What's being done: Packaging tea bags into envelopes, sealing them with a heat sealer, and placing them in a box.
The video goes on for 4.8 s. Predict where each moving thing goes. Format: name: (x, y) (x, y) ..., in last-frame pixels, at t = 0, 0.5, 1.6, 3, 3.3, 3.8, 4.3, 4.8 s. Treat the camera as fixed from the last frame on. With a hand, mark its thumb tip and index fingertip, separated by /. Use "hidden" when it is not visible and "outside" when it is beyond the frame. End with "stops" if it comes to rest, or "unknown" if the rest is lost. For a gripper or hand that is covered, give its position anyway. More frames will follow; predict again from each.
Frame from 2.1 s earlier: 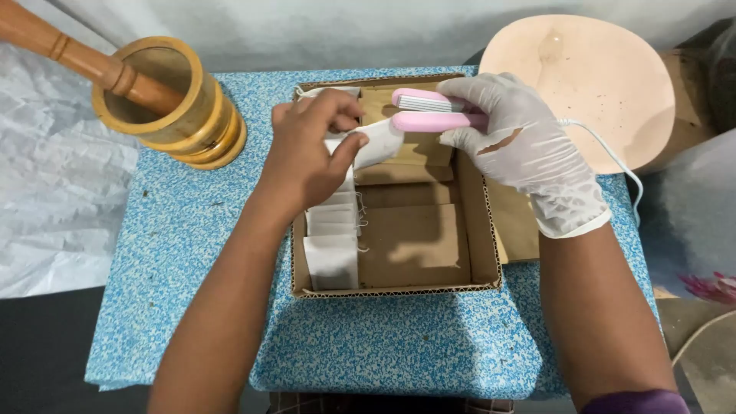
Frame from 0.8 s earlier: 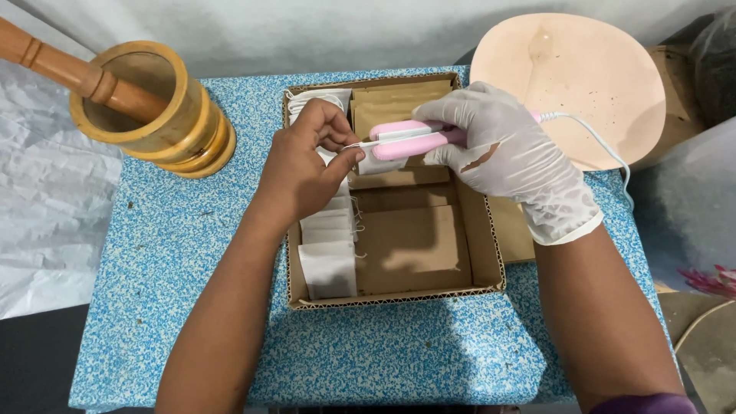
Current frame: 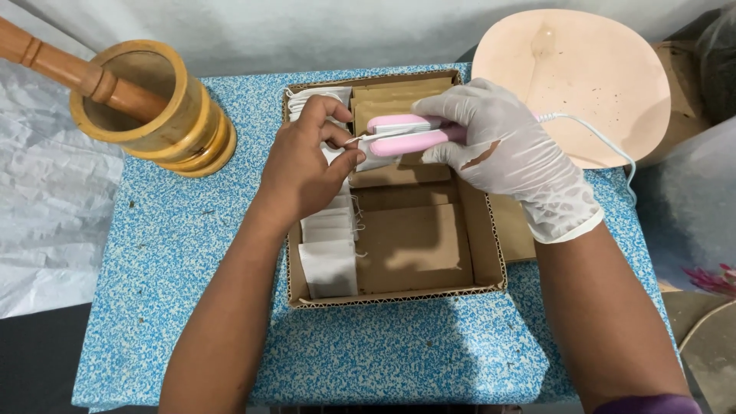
pink heat sealer: (444, 131) (440, 131) (434, 131) (427, 128) (427, 127) (428, 123) stops
left hand: (360, 153)/(345, 125) (358, 154)/(342, 126) (359, 153)/(341, 122) (352, 152)/(343, 116) (355, 152)/(345, 113) (374, 147)/(366, 117) (364, 140)/(355, 118) (364, 139)/(355, 121)
right hand: (426, 150)/(417, 113) (425, 149)/(413, 109) (416, 147)/(407, 112) (407, 144)/(402, 109) (414, 141)/(401, 108) (408, 134)/(397, 110) (385, 145)/(394, 106) (392, 147)/(407, 91)

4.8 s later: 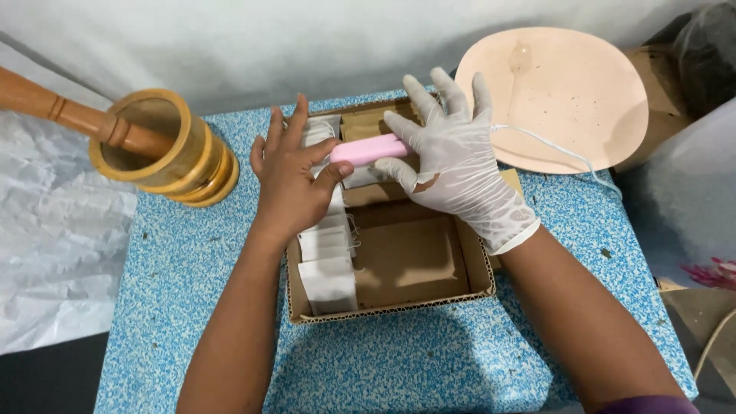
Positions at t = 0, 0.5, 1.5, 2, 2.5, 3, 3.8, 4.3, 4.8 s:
right hand: (378, 167)/(389, 116) (372, 174)/(388, 115) (370, 182)/(382, 115) (378, 168)/(385, 120) (377, 166)/(390, 134) (381, 163)/(391, 134) (379, 166)/(375, 122) (380, 164)/(367, 131) (380, 161)/(374, 134)

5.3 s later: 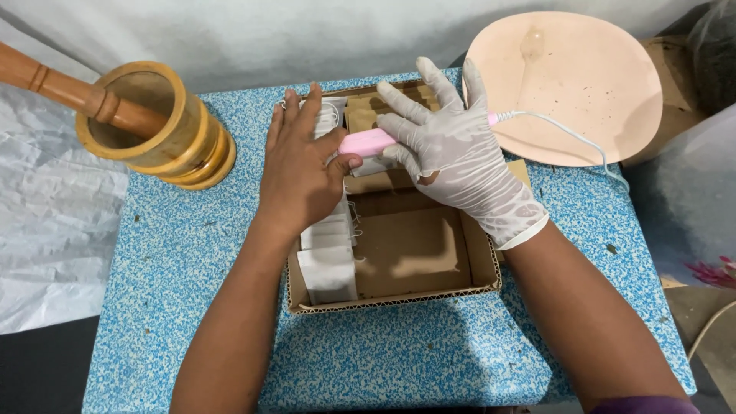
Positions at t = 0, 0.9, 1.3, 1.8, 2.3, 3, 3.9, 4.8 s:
right hand: (385, 149)/(383, 124) (381, 152)/(384, 117) (382, 152)/(387, 117) (381, 152)/(388, 120) (387, 153)/(393, 124) (387, 149)/(385, 114) (378, 162)/(382, 109) (376, 171)/(381, 107)

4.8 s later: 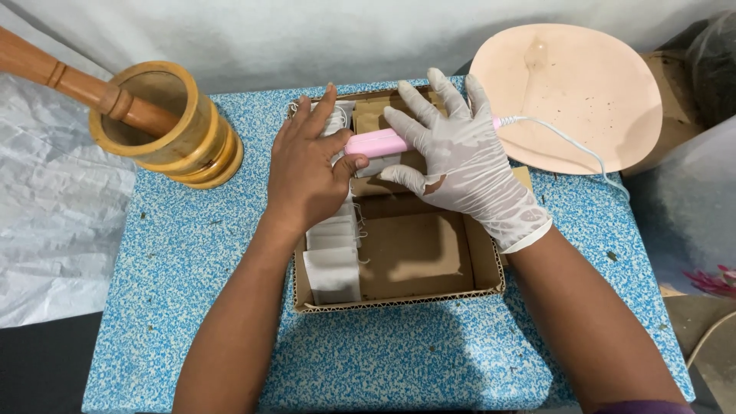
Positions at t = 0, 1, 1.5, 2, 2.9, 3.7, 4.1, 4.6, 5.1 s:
right hand: (384, 174)/(391, 111) (400, 151)/(393, 118) (400, 150)/(393, 117) (401, 149)/(393, 115) (401, 148)/(395, 114) (400, 149)/(392, 113) (399, 148)/(391, 112) (395, 152)/(392, 113) (385, 165)/(394, 114)

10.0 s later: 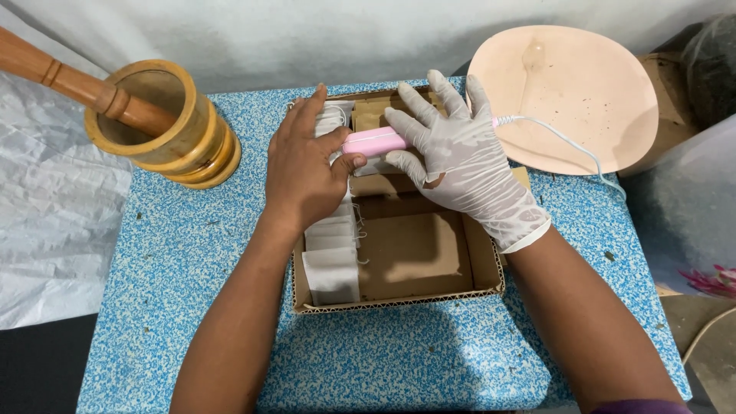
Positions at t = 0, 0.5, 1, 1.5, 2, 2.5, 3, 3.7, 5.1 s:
pink heat sealer: (414, 135) (414, 135) (416, 132) (434, 113) (574, 178) (630, 269) (630, 276) (636, 272) (636, 272)
brown paper envelope: hidden hidden hidden hidden (520, 234) (520, 234) (520, 234) (514, 219) (370, 130)
left hand: (363, 153)/(351, 135) (362, 153)/(350, 131) (363, 155)/(350, 116) (368, 150)/(350, 92) (512, 167)/(533, 98) (590, 223)/(585, 203) (581, 231)/(581, 213) (511, 169)/(510, 171) (330, 128)/(317, 99)
right hand: (390, 159)/(392, 114) (388, 157)/(392, 114) (397, 156)/(398, 110) (411, 133)/(421, 77) (550, 195)/(606, 125) (614, 270)/(657, 226) (615, 260)/(651, 227) (527, 244)/(542, 197) (411, 118)/(407, 84)

